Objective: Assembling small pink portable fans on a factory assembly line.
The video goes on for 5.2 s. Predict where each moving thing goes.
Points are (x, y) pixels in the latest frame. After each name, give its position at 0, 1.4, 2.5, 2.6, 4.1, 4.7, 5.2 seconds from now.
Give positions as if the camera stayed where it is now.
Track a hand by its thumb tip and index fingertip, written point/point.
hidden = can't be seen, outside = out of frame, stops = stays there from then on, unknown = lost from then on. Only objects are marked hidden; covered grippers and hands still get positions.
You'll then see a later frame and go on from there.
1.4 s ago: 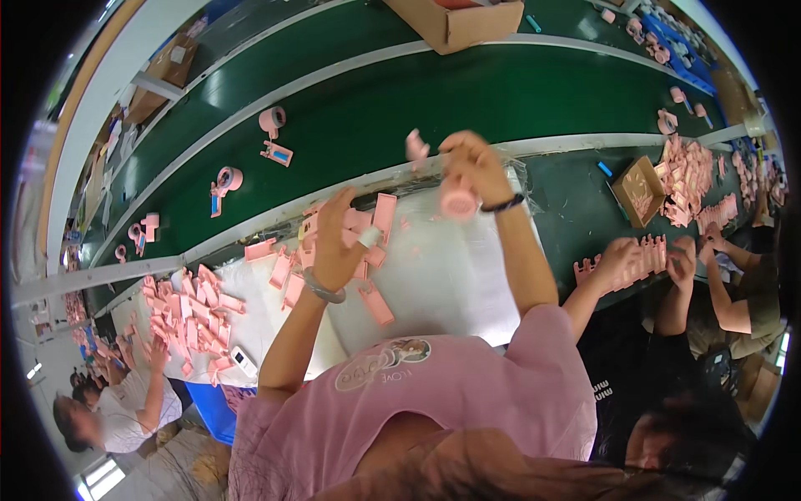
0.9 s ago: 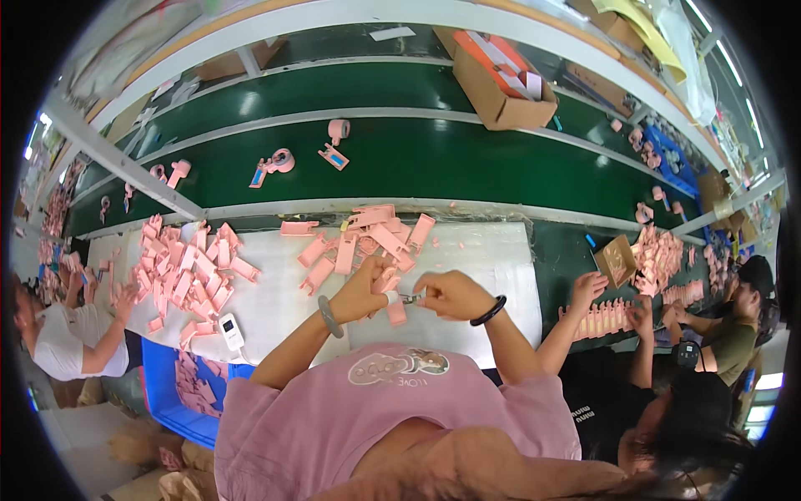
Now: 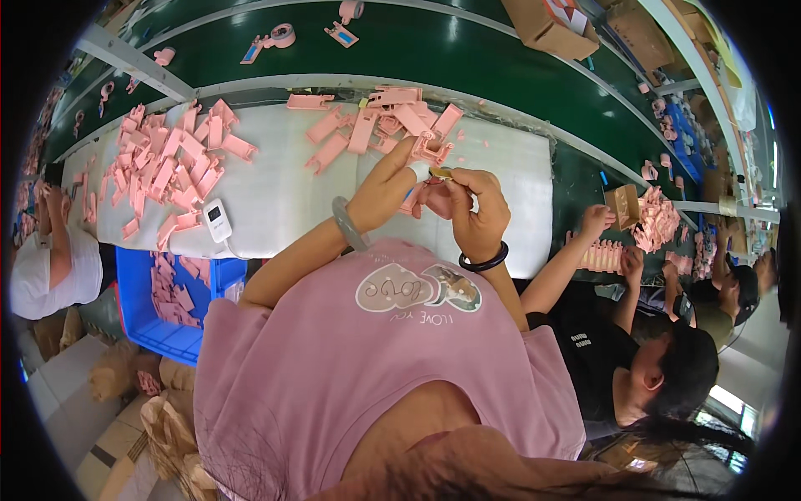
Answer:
pink fan head with wired handle: (433, 175) (439, 179) (439, 186) (440, 186) (347, 56) hidden hidden
pink plastic handle cover: hidden hidden hidden hidden (422, 179) (445, 190) (430, 207)
pink plastic handle cover: hidden hidden hidden hidden (433, 210) (467, 200) (452, 206)
pink plastic handle cover: hidden hidden hidden hidden (410, 209) (410, 209) (390, 202)
left hand: (416, 171)/(438, 146) (435, 190)/(447, 164) (437, 191)/(443, 187) (437, 190)/(443, 186) (393, 196)/(406, 180) (443, 223)/(455, 204) (414, 252)/(420, 234)
right hand: (450, 184)/(455, 173) (449, 183)/(453, 179) (439, 196)/(448, 194) (439, 196)/(448, 194) (431, 210)/(440, 183) (469, 209)/(477, 193) (453, 204)/(462, 189)

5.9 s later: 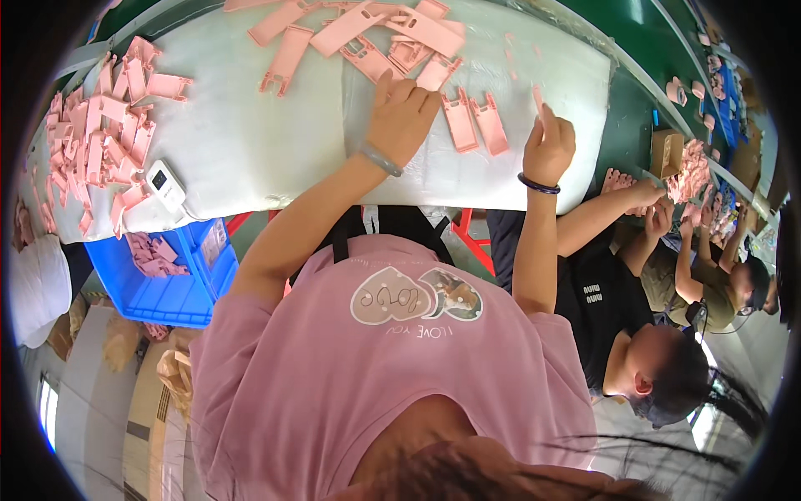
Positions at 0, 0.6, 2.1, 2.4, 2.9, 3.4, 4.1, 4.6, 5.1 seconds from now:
pink plastic handle cover: (489, 124) (476, 128) (481, 151) stops
pink plastic handle cover: (539, 105) (501, 128) (502, 155) stops
pink plastic handle cover: (436, 73) (394, 130) stops
pink plastic handle cover: (372, 61) (372, 61) (364, 138) stops
pink plastic handle cover: hidden hidden (529, 148) (514, 150) (520, 162) stops
pink plastic handle cover: hidden hidden hidden hidden hidden (322, 133) (339, 149) stops
pink plastic handle cover: hidden hidden (434, 30) (434, 30) (425, 19) (551, 146) (540, 151) (530, 155) (530, 155)
pink plastic handle cover: hidden hidden (358, 40) (358, 40) (358, 40) (358, 40) (356, 21) (277, 117) (305, 134)
pink plastic handle cover: hidden hidden hidden hidden hidden (425, 27) (405, 31) (573, 139) (551, 150)
left hand: (424, 116)/(436, 96) (425, 175)/(434, 142) (335, 164)/(357, 140) (349, 169)/(370, 138) (349, 22)/(350, 6) (316, 144)/(308, 120) (352, 37)/(357, 14) (261, 150)/(276, 134) (311, 167)/(313, 139)
right hand: (535, 121)/(537, 103) (474, 157)/(480, 134) (525, 145)/(534, 131) (518, 154)/(529, 142) (440, 38)/(439, 14) (553, 145)/(557, 146) (430, 40)/(418, 20) (571, 148)/(566, 135) (558, 170)/(563, 151)

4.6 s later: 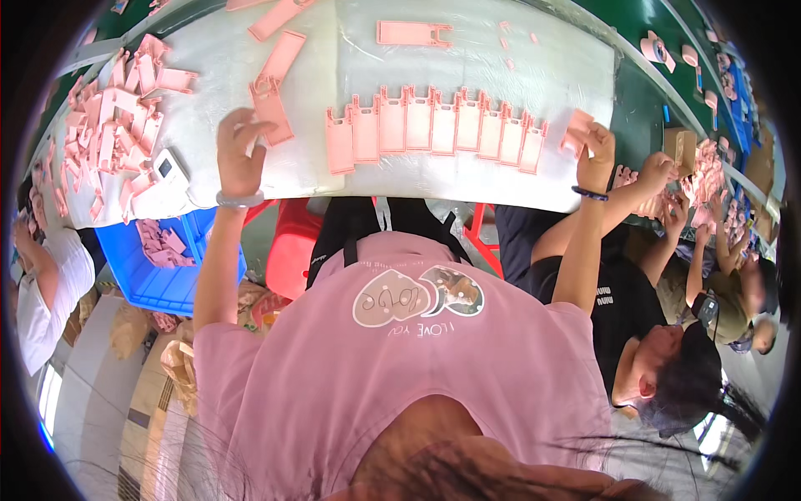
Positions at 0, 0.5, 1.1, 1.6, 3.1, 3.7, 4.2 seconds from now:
pink plastic handle cover: (270, 110) (300, 128) (305, 133) (307, 150) stops
pink plastic handle cover: (577, 132) (554, 144) (577, 151) (549, 155) hidden hidden hidden
pink plastic handle cover: (278, 18) (278, 18) (278, 18) (278, 18) (278, 18) (231, 75) (200, 156)
pink plastic handle cover: hidden hidden hidden hidden outside (298, 43) (233, 158)
left hand: (259, 144)/(272, 128) (306, 160)/(307, 132) (312, 171)/(313, 138) (292, 142)/(286, 110) (247, 106)/(250, 80) (240, 109)/(232, 99) (224, 178)/(203, 160)
right hand: (575, 141)/(569, 127) (563, 165)/(566, 143) (567, 165)/(582, 159) (551, 137)/(559, 128) (371, 14)/(353, 2) (303, 40)/(300, 22) (239, 115)/(237, 101)

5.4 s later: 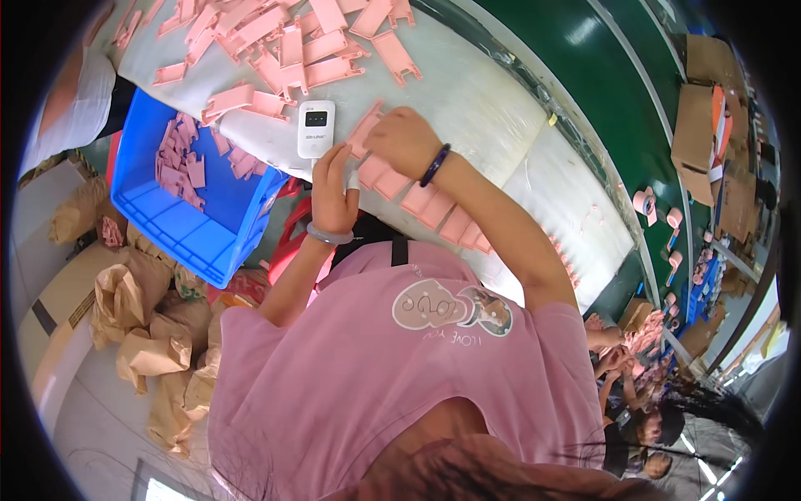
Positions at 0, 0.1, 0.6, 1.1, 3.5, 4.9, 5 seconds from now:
pink plastic handle cover: (396, 56) (396, 56) (418, 62) (596, 269) (563, 296) stops
left hand: (353, 178)/(349, 147) (357, 182)/(355, 150) (364, 189)/(368, 163) (385, 177)/(410, 150) unknown
right hand: (381, 142)/(373, 138) (388, 108)/(382, 100) (435, 80)/(433, 73) (597, 271)/(597, 266) outside (477, 138)/(495, 106) (446, 149)/(465, 117)

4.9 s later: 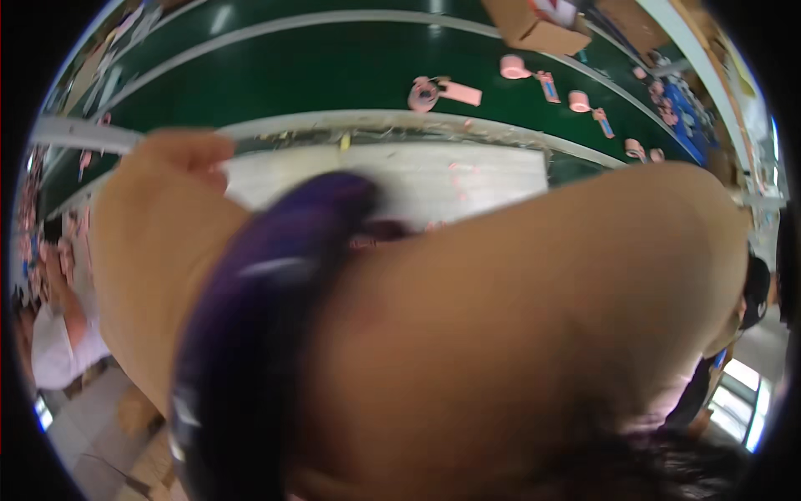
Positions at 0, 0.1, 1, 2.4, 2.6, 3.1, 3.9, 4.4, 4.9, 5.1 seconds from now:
pink fan head with wired handle: (434, 93) (434, 93) (434, 93) (388, 96) (373, 127) (366, 258) (358, 285) (376, 290) (378, 290) (383, 290)
left hand: (391, 316)/(426, 294) (383, 325)/(415, 301) (341, 296)/(342, 279) (317, 233)/(326, 230) (306, 214)/(305, 197) (341, 239)/(344, 227) (349, 256)/(355, 238) (357, 259)/(379, 226) (367, 283)/(395, 242) (371, 290)/(402, 249)
right hand: (237, 242)/(231, 217) (235, 259)/(227, 237) (304, 222)/(305, 220) (368, 74)/(369, 82) (349, 109)/(350, 102) (361, 240)/(356, 219) (374, 276)/(373, 271) (402, 263)/(401, 258) (404, 269)/(408, 265) (403, 269)/(407, 266)

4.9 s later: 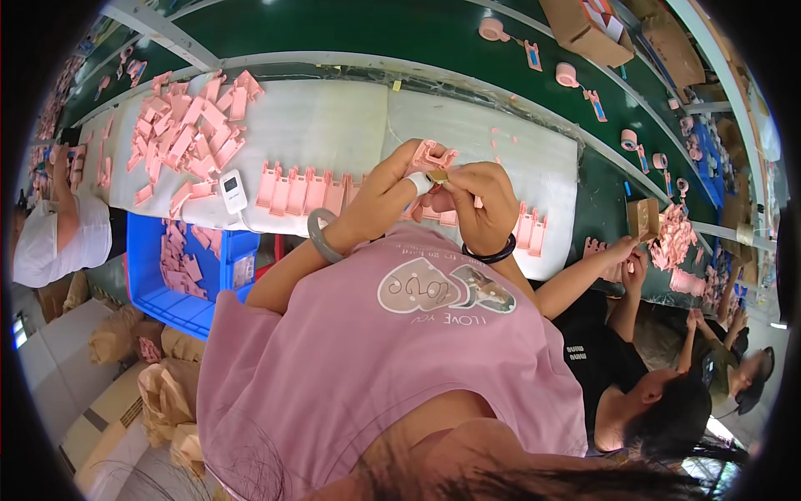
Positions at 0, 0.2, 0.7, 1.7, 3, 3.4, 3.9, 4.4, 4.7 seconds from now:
pink fan head with wired handle: (433, 169) (438, 172) (434, 173) (433, 164) (329, 17) stops
pink fan head with wired handle: (503, 36) (503, 36) (503, 36) (503, 36) (449, 36) (455, 78) (475, 159) (446, 130) (447, 130)
left hand: (407, 188)/(445, 155) (410, 195)/(451, 163) (414, 191)/(443, 163) (427, 159)/(436, 155) (445, 64)/(446, 65) (415, 119)/(438, 118) (456, 127)/(470, 120) (438, 140)/(459, 119) (438, 121)/(466, 127)
right hand: (447, 185)/(454, 177) (446, 186)/(453, 178) (440, 185)/(447, 177) (436, 171)/(441, 165) (456, 86)/(467, 58) (432, 148)/(436, 142) (477, 157)/(458, 167) (473, 150)/(477, 141) (479, 149)/(485, 145)

